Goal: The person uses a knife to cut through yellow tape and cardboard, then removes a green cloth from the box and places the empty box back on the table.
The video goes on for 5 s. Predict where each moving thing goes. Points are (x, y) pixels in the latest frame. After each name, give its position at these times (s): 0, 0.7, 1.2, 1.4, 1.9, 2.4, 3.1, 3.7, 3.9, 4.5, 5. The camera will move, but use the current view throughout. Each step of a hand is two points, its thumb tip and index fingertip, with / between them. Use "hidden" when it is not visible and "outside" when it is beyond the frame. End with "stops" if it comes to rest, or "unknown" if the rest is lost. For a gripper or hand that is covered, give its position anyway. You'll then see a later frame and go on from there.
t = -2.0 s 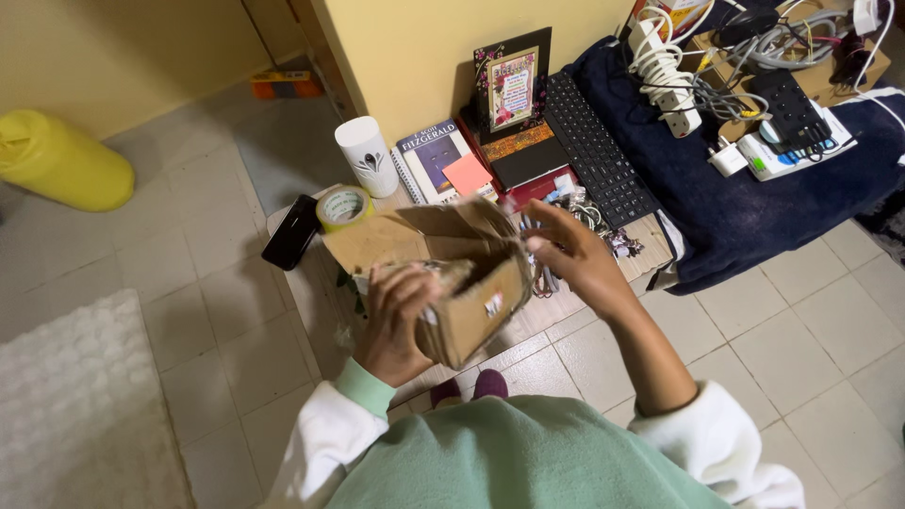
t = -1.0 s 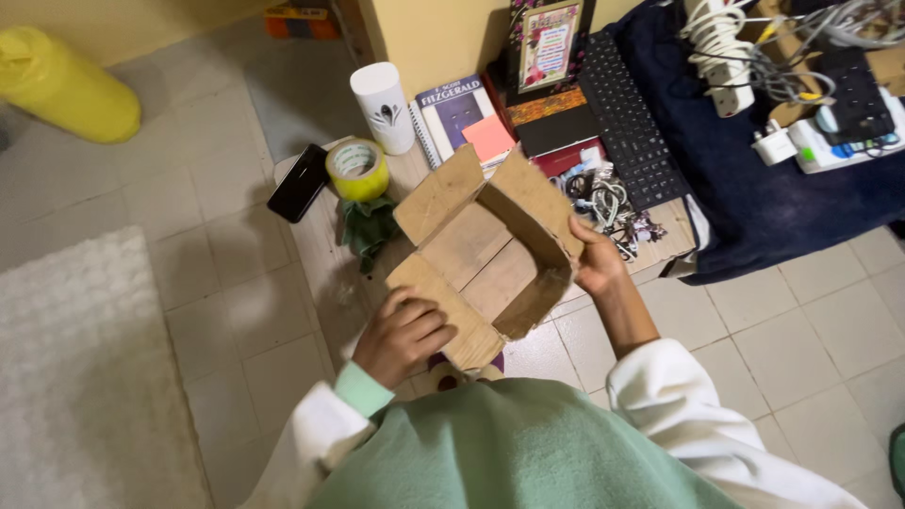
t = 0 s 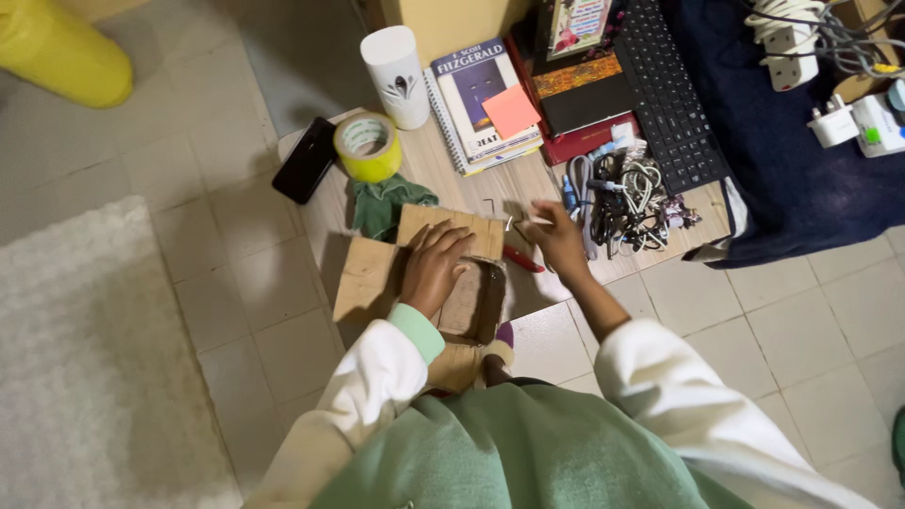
brown cardboard box: (452, 300) (451, 309) (456, 315) (462, 322) (454, 349) (408, 315) (457, 254) (459, 230) stops
red-handled knife: (518, 257) (518, 257) (518, 257) (518, 257) (518, 257) (503, 233) (627, 222) (694, 267) (689, 276) (845, 351) outside
left hand: (466, 268)/(473, 237) (471, 254)/(479, 249) (473, 267)/(490, 253) (475, 258)/(490, 251) (463, 276)/(474, 261) (362, 235)/(372, 227) (363, 239)/(356, 241) (406, 300)/(416, 301) (416, 294)/(427, 297) (423, 318)/(431, 301) (601, 346)/(607, 329)
right hand: (523, 228)/(529, 205) (494, 271)/(497, 255) (499, 285)/(508, 275) (494, 266)/(500, 258) (476, 278)/(480, 269) (500, 257)/(494, 232) (600, 261)/(615, 248) (640, 281)/(658, 270) (637, 289)/(653, 276) (696, 333)/(717, 321) outside

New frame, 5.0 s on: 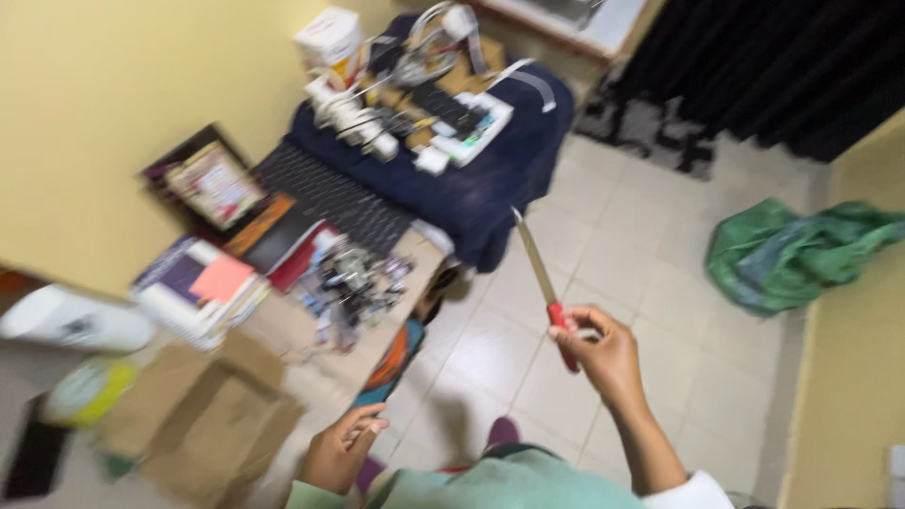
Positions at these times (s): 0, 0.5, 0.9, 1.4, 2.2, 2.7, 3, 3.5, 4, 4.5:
red-handled knife: (547, 293) (688, 231) (695, 72) outside outside outside outside hidden hidden hidden
left hand: (375, 425)/(381, 405) (534, 344)/(538, 332) (520, 260)/(528, 254) (494, 193)/(500, 190) (497, 182)/(503, 178) (530, 233)/(540, 232) (529, 314)/(533, 312) (404, 492)/(408, 479) (219, 503)/(179, 488) (234, 488)/(143, 476)
right hand: (552, 330)/(562, 318) (668, 282)/(673, 272) (664, 117)/(675, 119) (603, 33)/(611, 39) (612, 4)/(614, 26) (667, 178)/(652, 197) (630, 226)/(617, 238) (523, 287)/(510, 288) (303, 398)/(288, 394) (270, 380)/(268, 358)

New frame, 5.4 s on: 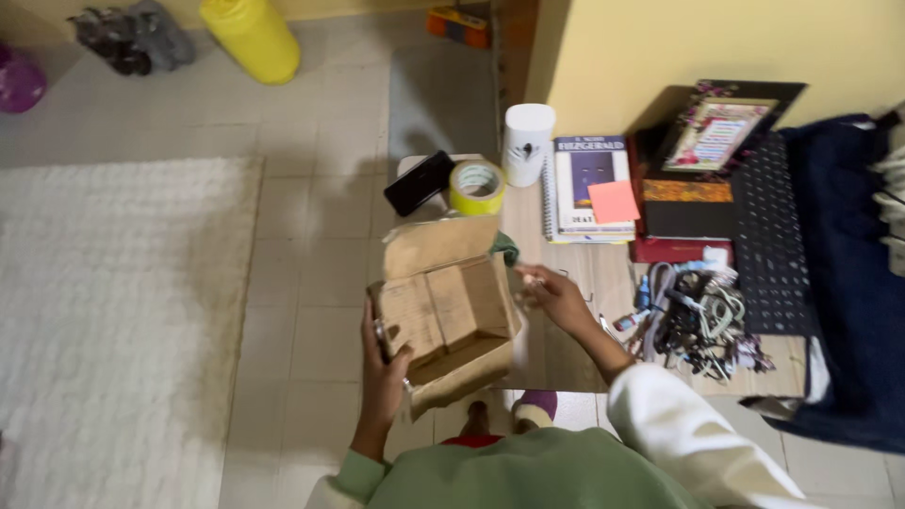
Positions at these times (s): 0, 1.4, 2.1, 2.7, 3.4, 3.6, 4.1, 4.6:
brown cardboard box: (447, 314) (612, 287) (666, 334) (642, 306) (658, 314) (614, 296) (640, 307) (648, 326)
green cloth: (505, 250) (584, 275) (599, 326) (638, 292) (581, 324) (591, 331) (576, 298) (573, 291)
left hand: (408, 347)/(369, 300) (546, 302)/(524, 251) (604, 331)/(587, 280) (580, 309)/(560, 257) (570, 303)/(554, 252) (524, 282)/(522, 255) (550, 300)/(539, 263) (570, 306)/(559, 271)
right hand: (530, 278)/(514, 274) (573, 332)/(573, 282) (589, 345)/(602, 306) (636, 316)/(664, 271) (584, 347)/(577, 310) (623, 342)/(597, 322) (593, 328)/(579, 280) (584, 331)/(584, 295)

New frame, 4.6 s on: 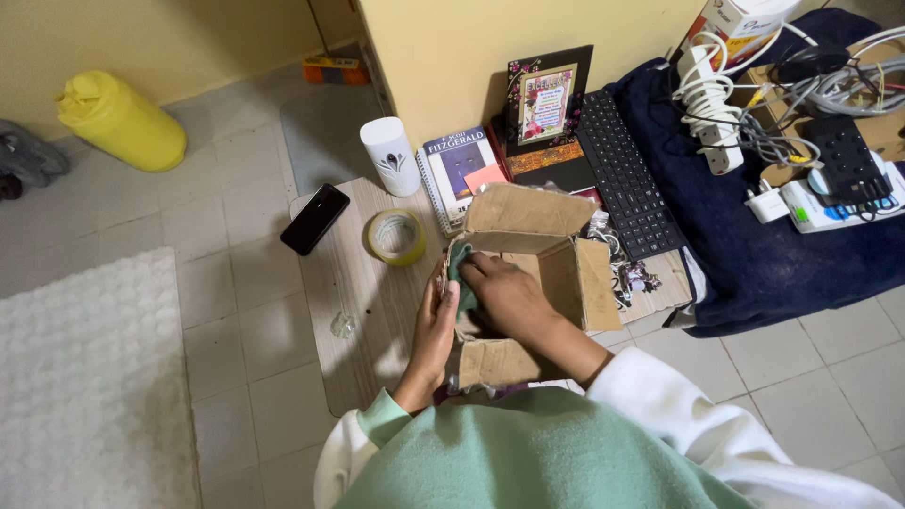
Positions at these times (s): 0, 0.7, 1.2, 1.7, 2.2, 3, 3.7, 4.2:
brown cardboard box: (526, 286) (500, 282) (502, 279) (502, 293) (501, 296) (485, 307) (483, 306) (479, 297)
green cloth: (461, 276) (483, 270) (463, 290) (489, 238) (469, 256) (505, 240) (460, 259) (516, 249)
left hand: (452, 288)/(446, 262) (424, 285)/(424, 266) (434, 294)/(426, 271) (447, 313)/(430, 272) (479, 319)/(449, 260) (458, 307)/(434, 282) (463, 303)/(443, 284) (447, 306)/(430, 286)
right hand: (480, 308)/(469, 276) (504, 286)/(485, 260) (479, 311)/(460, 277) (508, 272)/(497, 216) (490, 285)/(473, 262) (511, 261)/(499, 246) (486, 294)/(466, 272) (525, 260)/(531, 226)

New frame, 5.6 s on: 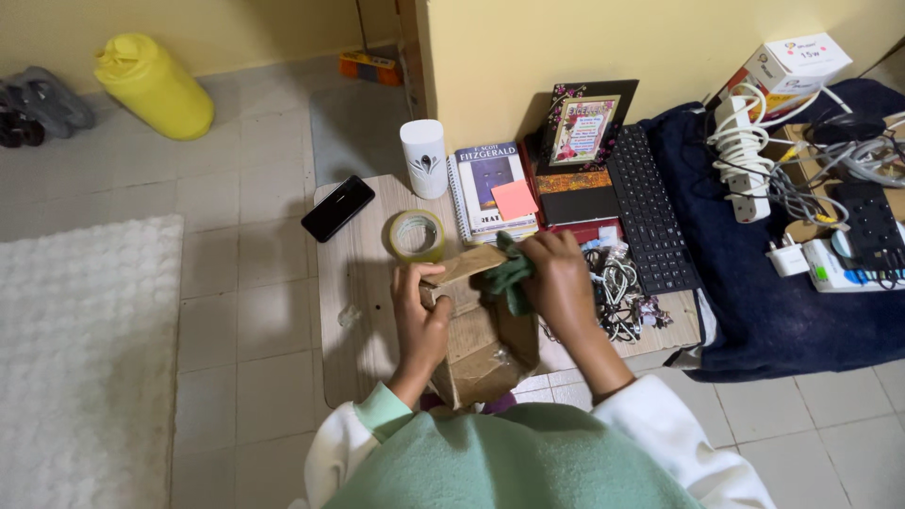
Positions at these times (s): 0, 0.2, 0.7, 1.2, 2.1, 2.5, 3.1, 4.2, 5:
brown cardboard box: (481, 325) (473, 320) (468, 300) (491, 326) (486, 330) (486, 320) (470, 305) (494, 340) (460, 297)
green cloth: (509, 274) (498, 266) (525, 281) (524, 275) (517, 277) (523, 263) (526, 303) (564, 285) (527, 289)
left hand: (445, 298)/(438, 272) (433, 303)/(425, 280) (417, 297)/(406, 269) (449, 305)/(448, 251) (443, 300)/(437, 253) (438, 298)/(433, 253) (409, 294)/(389, 258) (472, 318)/(464, 273) (403, 298)/(386, 257)
right hand: (529, 278)/(520, 248) (515, 281)/(511, 248) (537, 278)/(538, 259) (549, 281)/(530, 255) (539, 275)/(521, 247) (548, 265)/(532, 248) (539, 295)/(544, 279) (518, 289)/(495, 268) (532, 287)/(530, 274)

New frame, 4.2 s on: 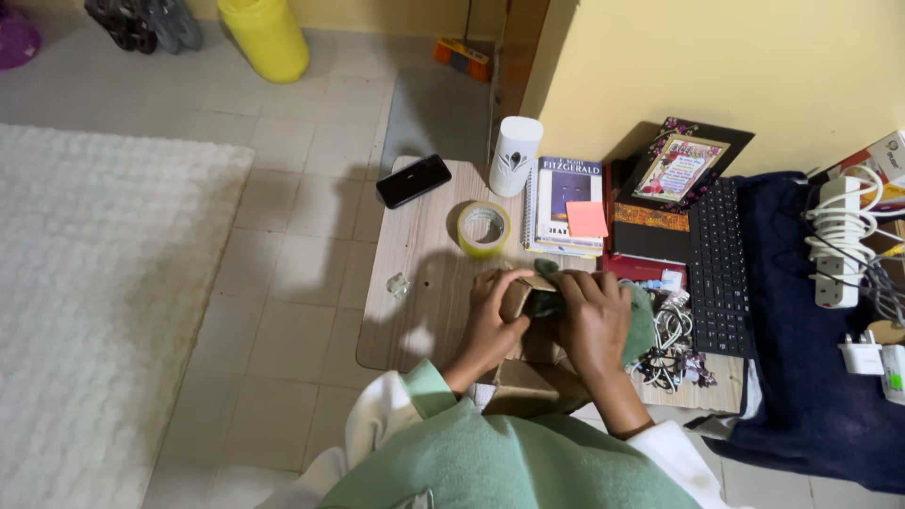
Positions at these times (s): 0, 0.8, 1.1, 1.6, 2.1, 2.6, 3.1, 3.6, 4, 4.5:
brown cardboard box: (537, 346) (512, 295) (488, 289) (405, 272) (349, 293) (317, 316) (329, 333) (393, 314) (436, 293) (434, 285)
green cloth: (629, 314) (579, 308) (571, 309) (561, 340) (552, 307) (557, 298) (567, 293) stops
roll of yellow tape: (482, 228) (482, 228) (482, 228) (482, 228) (482, 228) (482, 228) (482, 228) (482, 219) (538, 208) (573, 163)
left hand: (521, 319)/(528, 273) (461, 280)/(457, 236) (441, 269)/(436, 225) (353, 277)/(331, 248) (293, 304)/(274, 281) (262, 327)/(243, 304) (275, 333)/(259, 306) (339, 300)/(330, 269) (389, 273)/(383, 244) (391, 266)/(385, 240)
right hand: (575, 304)/(560, 278) (583, 308)/(584, 295) (584, 311)/(580, 294) (570, 330)/(572, 317) (556, 308)/(566, 288) (558, 305)/(576, 281) (487, 275)/(484, 249) (489, 261)/(482, 252) (542, 255)/(535, 246) (575, 195)/(570, 186)

